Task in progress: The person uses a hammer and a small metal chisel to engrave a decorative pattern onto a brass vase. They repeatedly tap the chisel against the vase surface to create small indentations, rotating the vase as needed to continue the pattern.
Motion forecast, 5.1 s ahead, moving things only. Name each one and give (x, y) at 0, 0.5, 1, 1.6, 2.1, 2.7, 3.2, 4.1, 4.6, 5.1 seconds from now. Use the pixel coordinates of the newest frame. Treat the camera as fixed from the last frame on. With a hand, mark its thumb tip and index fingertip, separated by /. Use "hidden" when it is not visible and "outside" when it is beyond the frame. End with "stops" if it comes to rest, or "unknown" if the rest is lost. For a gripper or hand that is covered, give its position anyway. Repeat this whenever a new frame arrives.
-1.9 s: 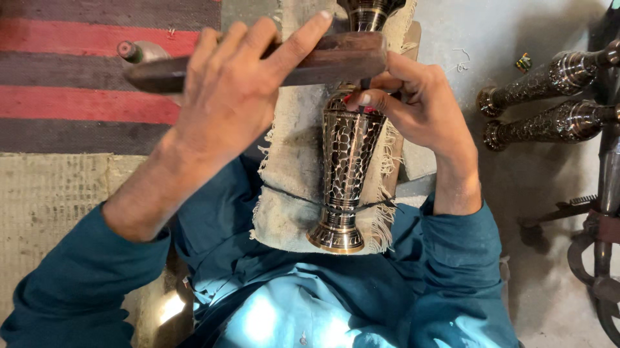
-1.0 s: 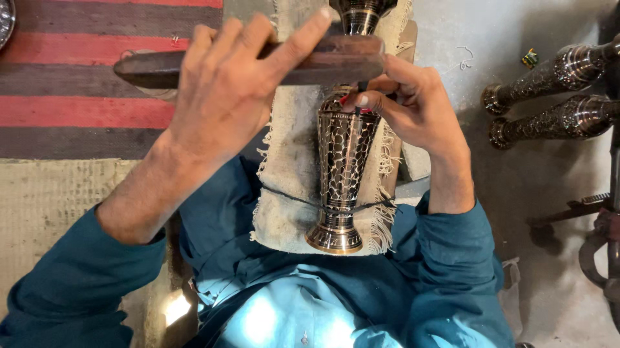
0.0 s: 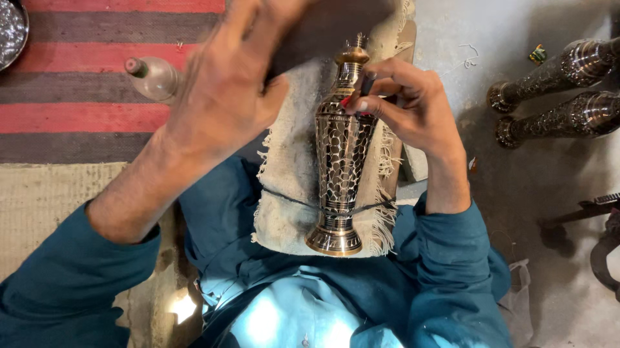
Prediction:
dark wooden mallet stick: (286, 43) (300, 41) (258, 55) (315, 36) (294, 50) (302, 25) (259, 106) (236, 168) (249, 159) (244, 108)
small metal chisel: (364, 94) (369, 95) (370, 97) (374, 94) (377, 93) (382, 96) (456, 101) (388, 91) (321, 89) (321, 92)
left hand: (283, 67)/(306, 2) (273, 64)/(336, 12) (284, 54)/(341, 1) (283, 62)/outside (285, 52)/(353, 6) (320, 40)/outside (257, 137)/(257, 79) (354, 256)/(360, 254) (252, 179)/(253, 152) (255, 153)/(241, 111)
right hand: (361, 102)/(362, 81) (364, 103)/(373, 90) (366, 103)/(370, 83) (372, 100)/(369, 83) (373, 101)/(371, 86) (380, 104)/(381, 85) (457, 100)/(462, 91) (382, 97)/(380, 80) (322, 95)/(317, 69) (319, 96)/(318, 72)

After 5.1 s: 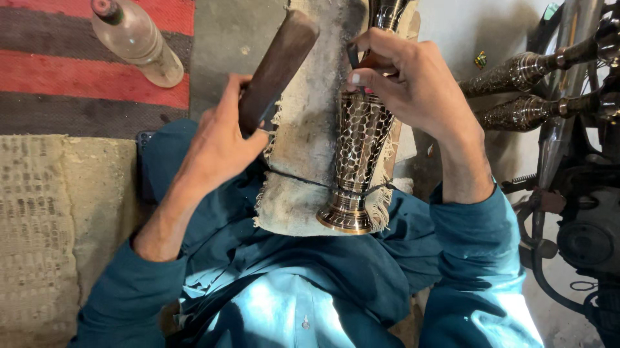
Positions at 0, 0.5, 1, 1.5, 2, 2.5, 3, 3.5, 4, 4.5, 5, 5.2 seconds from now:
dark wooden mallet stick: (271, 77) (278, 71) (275, 66) (280, 53) (273, 42) (291, 62) (285, 64) (295, 53) (310, 37) (307, 62) (299, 57) (302, 57)
small metal chisel: (356, 70) (358, 74) (359, 72) (363, 70) (366, 71) (369, 72) (373, 70) (378, 70) (379, 73) stops
left hand: (263, 129)/(251, 81) (254, 102)/(269, 31) (257, 99)/(264, 27) (262, 91)/(268, 20) (266, 94)/(258, 13) (262, 97)/(282, 26) (263, 92)/(286, 20) (268, 88)/(289, 10) (271, 90)/(300, 9) (272, 77)/(315, 9) (274, 75)/(319, 8) (266, 67)/(324, 11)
right hand: (353, 74)/(356, 48) (353, 78)/(354, 49) (355, 79)/(359, 57) (358, 77)/(363, 56) (365, 77)/(367, 57) (368, 79)/(366, 51) (368, 75)/(368, 56) (371, 75)/(370, 50) (377, 74)/(381, 61) (381, 77)/(394, 71) (381, 78)/(385, 66) (379, 78)/(386, 69)

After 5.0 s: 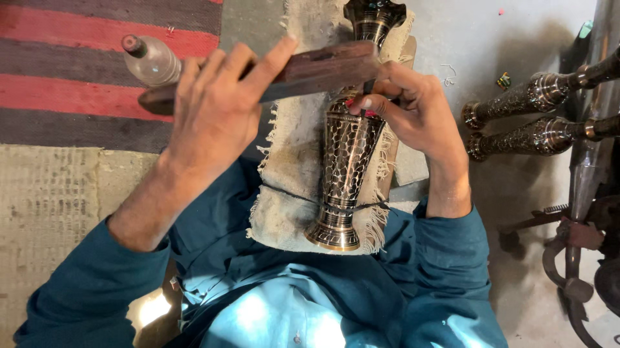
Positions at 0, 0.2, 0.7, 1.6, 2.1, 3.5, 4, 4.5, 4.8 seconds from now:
dark wooden mallet stick: (266, 79) (269, 79) (270, 75) (279, 73) (300, 61) (319, 53) (301, 64) (297, 54) (286, 55)
small metal chisel: (365, 97) (366, 97) (368, 96) (371, 97) (376, 96) (383, 100) (386, 100) (388, 103) (397, 105)
left hand: (261, 97)/(288, 37) (254, 89)/(293, 40) (261, 96)/(296, 32) (265, 91)/(303, 32) (271, 90)/(309, 23) (269, 65)/(332, 29) (283, 62)/(346, 24) (302, 47)/(359, 10) (287, 52)/(344, 19)
right hand: (364, 98)/(366, 88) (363, 99)/(368, 90) (365, 101)/(367, 88) (368, 102)/(370, 88) (372, 102)/(369, 82) (378, 105)/(379, 93) (380, 109)/(380, 91) (384, 109)/(384, 91) (397, 106)/(396, 92)

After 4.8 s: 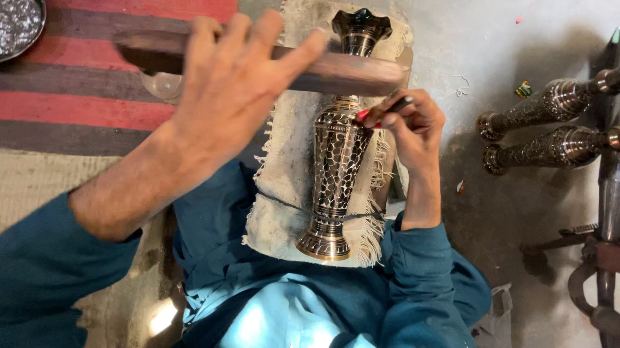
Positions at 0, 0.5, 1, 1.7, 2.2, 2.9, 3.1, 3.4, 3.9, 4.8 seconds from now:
dark wooden mallet stick: (263, 64) (250, 163) (243, 169) (252, 167) (253, 119) (233, 101) (243, 104) (235, 100) (249, 100) (247, 101)
small metal chisel: (389, 113) (427, 125) (415, 110) (314, 102) (315, 106) (316, 107) (316, 105) (314, 106) (319, 106) (324, 104)
left hand: (269, 62)/(317, 28) (251, 181)/(262, 138) (353, 262)/(358, 259) (246, 191)/(250, 161) (257, 161)/(245, 131) (241, 134)/(219, 79) (243, 133)/(223, 82) (243, 128)/(219, 75) (251, 132)/(236, 85) (251, 125)/(229, 74)
right hand: (389, 114)/(388, 101) (425, 125)/(432, 112) (412, 112)/(418, 98) (308, 110)/(314, 88) (312, 111)/(313, 85) (317, 113)/(317, 90) (316, 109)/(313, 88) (314, 113)/(313, 89) (317, 115)/(320, 94) (322, 113)/(325, 90)

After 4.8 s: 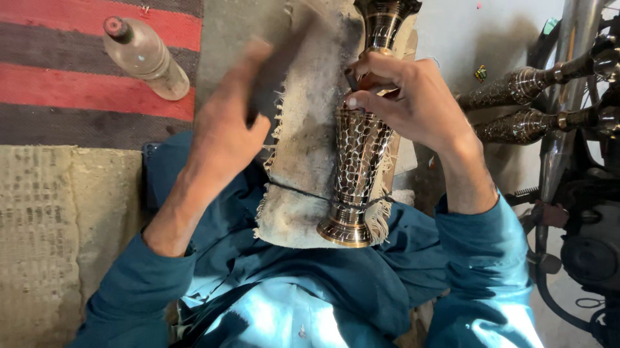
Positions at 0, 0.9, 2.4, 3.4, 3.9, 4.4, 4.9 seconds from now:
dark wooden mallet stick: (266, 82) (274, 69) (282, 65) (281, 73) (287, 68) (315, 50) (327, 42)
small metal chisel: (354, 89) (364, 91) (373, 88) (377, 91) (380, 91) stops
left hand: (264, 109)/(254, 50) (265, 106)/(265, 42) (259, 104)/(290, 42) (254, 88)/(300, 37) (259, 74)/(317, 25) (283, 82)/(309, 9) (283, 78)/(330, 11)
right hand: (351, 99)/(355, 74) (360, 98)/(358, 79) (371, 90)/(366, 65) (378, 95)/(375, 82) (380, 96)/(382, 82) (382, 97)/(383, 82) (383, 99)/(382, 77)

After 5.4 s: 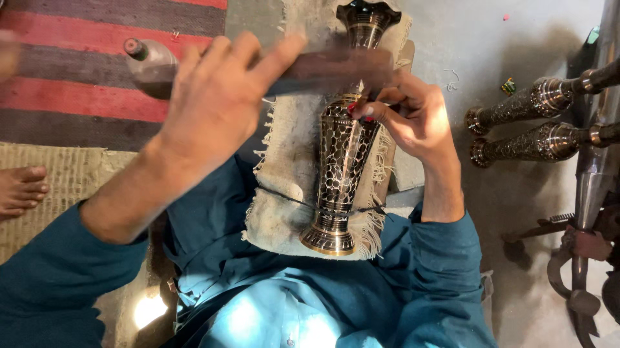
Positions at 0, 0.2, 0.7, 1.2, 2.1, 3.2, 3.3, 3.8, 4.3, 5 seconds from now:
dark wooden mallet stick: (269, 73) (291, 58) (268, 67) (268, 55) (237, 171) (249, 162) (249, 152) (251, 98) (243, 96) (253, 102)
small metal chisel: (369, 102) (372, 99) (372, 102) (375, 103) (423, 108) (325, 93) stops
left hand: (247, 76)/(296, 35) (262, 92)/(285, 26) (248, 63)/(308, 26) (260, 44)/(318, 18) (316, 216)/(327, 199) (238, 187)/(242, 161) (248, 176)/(243, 148) (252, 138)/(241, 110) (247, 131)/(231, 72) (253, 131)/(246, 73)
right hand: (366, 107)/(365, 87) (369, 104)/(368, 95) (370, 106)/(370, 93) (372, 104)/(372, 92) (417, 109)/(425, 94) (325, 96)/(331, 81) (325, 95)/(328, 74) (322, 96)/(320, 78) (325, 100)/(327, 77) (324, 101)/(328, 81)

